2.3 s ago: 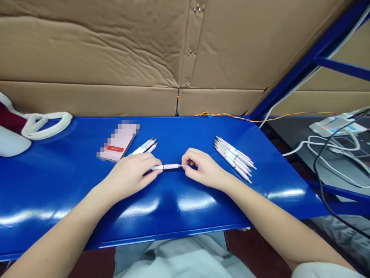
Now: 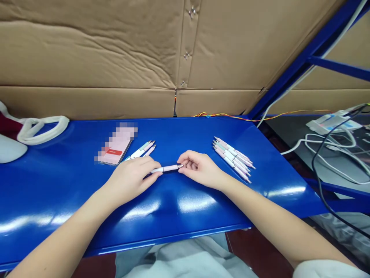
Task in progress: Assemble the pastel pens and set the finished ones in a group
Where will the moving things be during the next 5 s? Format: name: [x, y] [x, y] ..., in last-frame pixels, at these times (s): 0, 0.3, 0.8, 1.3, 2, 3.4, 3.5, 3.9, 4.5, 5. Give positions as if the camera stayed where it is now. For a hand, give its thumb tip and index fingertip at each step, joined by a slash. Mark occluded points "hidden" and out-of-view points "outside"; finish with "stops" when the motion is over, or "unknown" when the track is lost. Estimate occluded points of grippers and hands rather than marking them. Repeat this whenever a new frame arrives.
pink and white pen: [164, 169] [164, 169] [164, 170] [164, 170] [165, 171] [147, 156] [148, 156] [152, 152] stops
pink and white pen: hidden hidden hidden hidden hidden hidden [229, 169] [176, 162] [168, 172] [167, 171]
left hand: [159, 173]/[161, 171] [160, 173]/[160, 171] [160, 173]/[162, 172] [161, 174]/[162, 172] [162, 174]/[163, 173] [150, 159]/[146, 155] [153, 159]/[147, 154] [169, 175]/[170, 164] [164, 175]/[169, 171] [163, 174]/[167, 171]
right hand: [179, 169]/[179, 166] [180, 166]/[180, 168] [179, 169]/[179, 171] [178, 173]/[180, 173] [179, 170]/[181, 177] [214, 148]/[217, 151] [211, 146]/[214, 149] [188, 156]/[190, 154] [182, 170]/[183, 174] [184, 166]/[182, 170]

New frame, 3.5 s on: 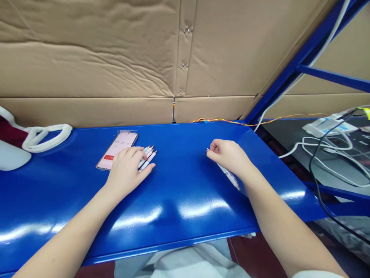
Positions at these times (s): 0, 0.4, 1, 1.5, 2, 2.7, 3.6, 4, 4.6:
pink and white pen: [228, 174] [175, 167] [167, 177] [167, 176] [165, 176] [165, 177] [163, 180] [162, 178] [163, 166]
left hand: [153, 165]/[147, 160] [168, 180]/[170, 169] [163, 181]/[168, 176] [162, 179]/[166, 176] [161, 179]/[166, 177] [161, 180]/[166, 177] [163, 182]/[161, 182] [162, 180]/[161, 181] [171, 176]/[170, 169]
right hand: [209, 151]/[213, 154] [187, 161]/[189, 159] [181, 175]/[183, 179] [183, 171]/[181, 175] [181, 174]/[183, 177] [180, 172]/[182, 182] [188, 167]/[185, 168] [194, 159]/[192, 159] [179, 172]/[176, 173]

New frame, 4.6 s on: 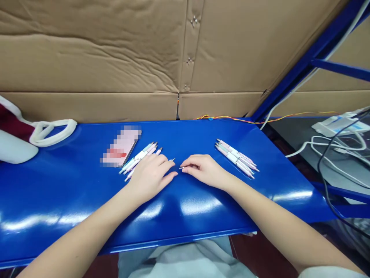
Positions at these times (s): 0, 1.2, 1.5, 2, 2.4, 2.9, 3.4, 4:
pink and white pen: [166, 163] [162, 170] [163, 168] [164, 170] [166, 171] [165, 171] [164, 170] [166, 172]
left hand: [175, 173]/[173, 166] [163, 173]/[161, 171] [162, 171]/[161, 171] [162, 172]/[163, 171] [164, 173]/[165, 172] [164, 174]/[165, 172] [162, 172]/[163, 172] [164, 175]/[165, 173]
right hand: [182, 169]/[180, 170] [180, 174]/[180, 176] [191, 160]/[189, 162] [188, 162]/[185, 164] [186, 165]/[182, 168] [190, 165]/[186, 156] [190, 165]/[188, 166] [185, 168]/[182, 169]

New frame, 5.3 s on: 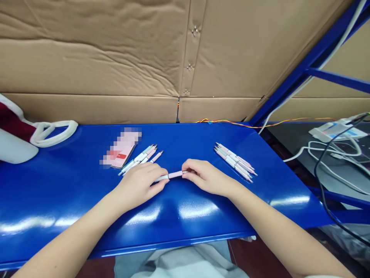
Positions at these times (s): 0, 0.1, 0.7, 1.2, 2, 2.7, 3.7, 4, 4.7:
pink and white pen: [168, 176] [168, 176] [169, 176] [168, 176] [156, 163] [152, 162] [155, 156] stops
left hand: [165, 179]/[167, 177] [166, 179]/[167, 177] [166, 179]/[167, 177] [165, 179]/[167, 177] [155, 167]/[148, 167] [158, 165]/[150, 163] [164, 173]/[167, 170] [163, 172]/[166, 172] [163, 174]/[166, 173]
right hand: [183, 174]/[183, 175] [182, 172]/[184, 179] [182, 176]/[180, 172] [183, 174]/[181, 174] [212, 147]/[218, 150] [213, 152]/[215, 154] [186, 162]/[193, 173] [186, 166]/[189, 171] [185, 169]/[187, 173]

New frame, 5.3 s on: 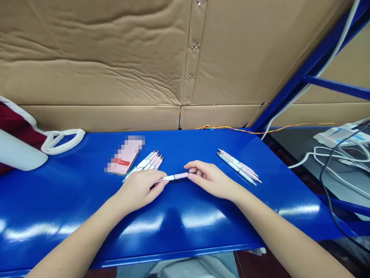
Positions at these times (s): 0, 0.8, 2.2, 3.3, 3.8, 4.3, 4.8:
pink and white pen: [174, 177] [171, 172] [170, 176] [169, 179] [165, 174] [166, 175] [168, 177]
left hand: [165, 181]/[168, 180] [165, 178]/[164, 179] [171, 183]/[171, 185] [168, 182]/[164, 184] [161, 177]/[160, 176] [162, 179]/[162, 178] [164, 180]/[164, 179]
right hand: [189, 174]/[185, 171] [201, 167]/[197, 167] [189, 177]/[186, 178] [178, 191]/[175, 191] [192, 168]/[189, 171] [189, 171]/[187, 173] [188, 174]/[185, 177]

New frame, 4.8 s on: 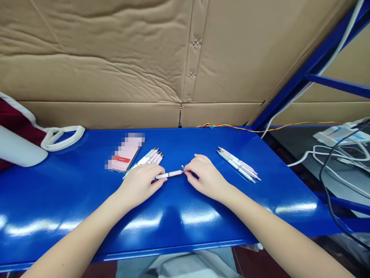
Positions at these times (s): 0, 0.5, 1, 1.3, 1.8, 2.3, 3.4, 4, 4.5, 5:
pink and white pen: [168, 175] [169, 174] [165, 168] [165, 168] [166, 172] [168, 171] [171, 173] stops
left hand: [164, 177]/[164, 176] [165, 179]/[165, 176] [161, 173]/[160, 171] [160, 172]/[160, 170] [163, 175]/[163, 172] [163, 174]/[164, 173] [166, 175]/[172, 174] [166, 176]/[173, 171] [166, 177]/[173, 173] [166, 177]/[173, 174]
right hand: [188, 171]/[185, 174] [190, 171]/[186, 171] [183, 171]/[183, 162] [182, 171]/[181, 171] [183, 170]/[182, 169] [183, 169]/[181, 168] [185, 170]/[184, 172] [185, 171]/[183, 170] [186, 172]/[183, 175] [187, 172]/[184, 177]

